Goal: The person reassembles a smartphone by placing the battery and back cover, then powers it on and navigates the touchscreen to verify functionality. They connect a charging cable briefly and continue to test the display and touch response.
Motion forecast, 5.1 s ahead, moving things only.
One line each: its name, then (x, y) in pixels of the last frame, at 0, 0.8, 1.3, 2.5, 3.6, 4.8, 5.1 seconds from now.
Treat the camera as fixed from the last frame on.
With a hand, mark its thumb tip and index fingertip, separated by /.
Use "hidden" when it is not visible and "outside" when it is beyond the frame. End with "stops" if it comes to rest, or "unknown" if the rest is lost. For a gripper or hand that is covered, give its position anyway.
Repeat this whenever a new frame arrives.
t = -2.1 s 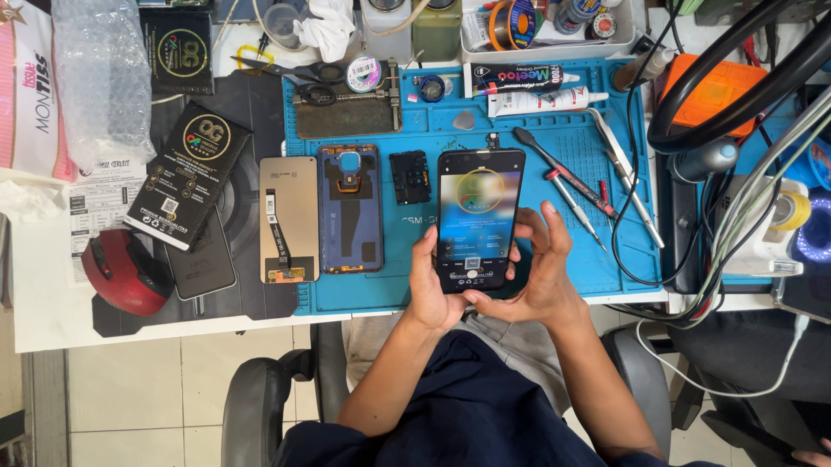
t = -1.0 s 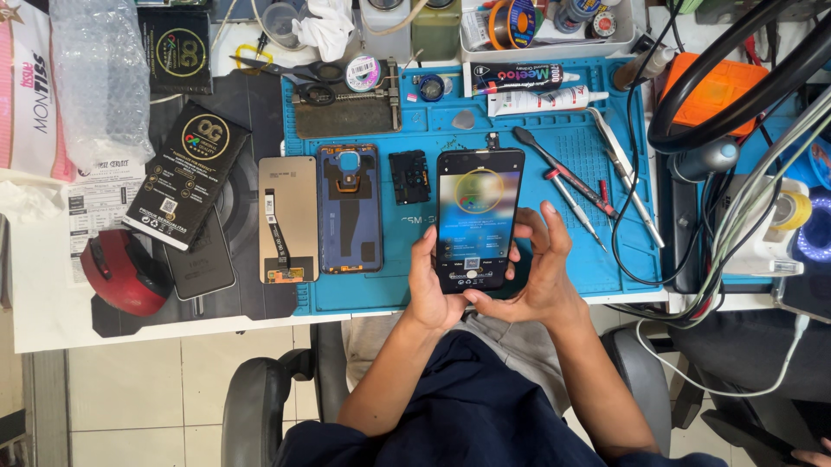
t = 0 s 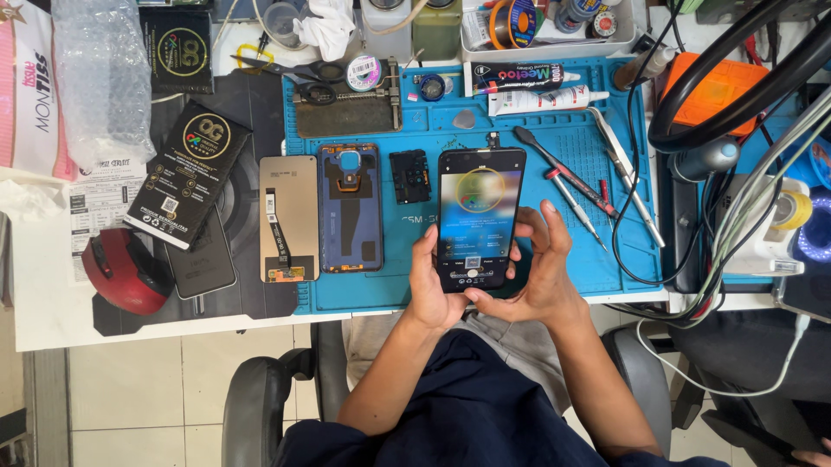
right hand: (465, 292)/(545, 209) (520, 167)/(526, 142) (549, 281)/(585, 211) (508, 226)/(513, 220) (490, 289)/(547, 194) (476, 285)/(569, 188) (476, 284)/(573, 182)

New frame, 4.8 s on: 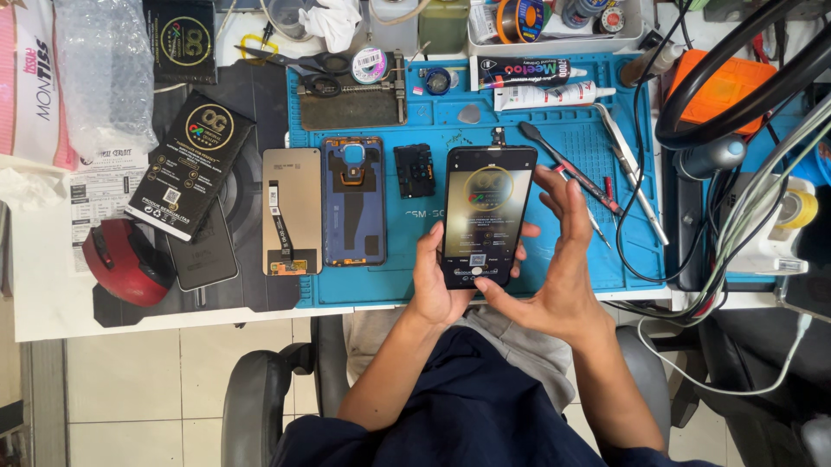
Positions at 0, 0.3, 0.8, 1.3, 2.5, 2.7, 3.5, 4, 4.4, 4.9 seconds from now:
right hand: (478, 280)/(574, 185) (478, 279)/(578, 179) (463, 289)/(552, 186) (478, 282)/(571, 173) (483, 253)/(560, 145) (481, 254)/(560, 147) (461, 290)/(549, 173) (467, 286)/(556, 175) (460, 288)/(551, 175) (467, 285)/(567, 170)

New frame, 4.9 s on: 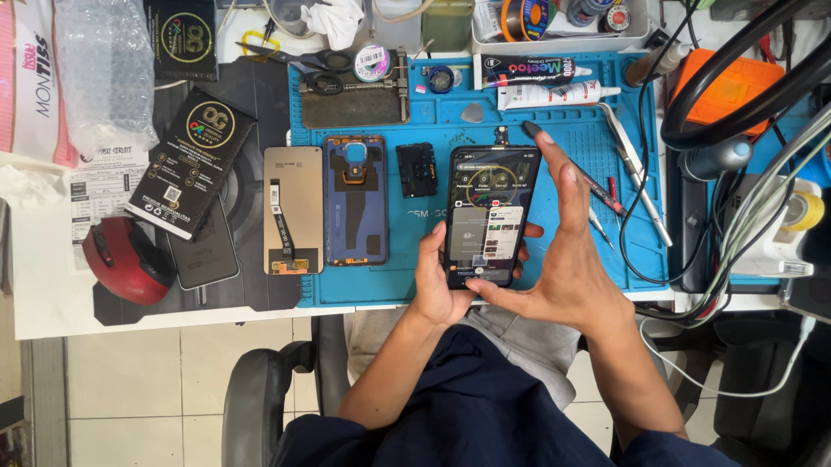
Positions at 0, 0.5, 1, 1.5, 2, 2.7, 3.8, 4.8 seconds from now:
right hand: (470, 285)/(572, 169) (475, 273)/(574, 162) (485, 266)/(573, 163) (480, 268)/(566, 168) (479, 270)/(565, 168) (489, 268)/(577, 159) (491, 265)/(514, 198) (487, 291)/(502, 251)

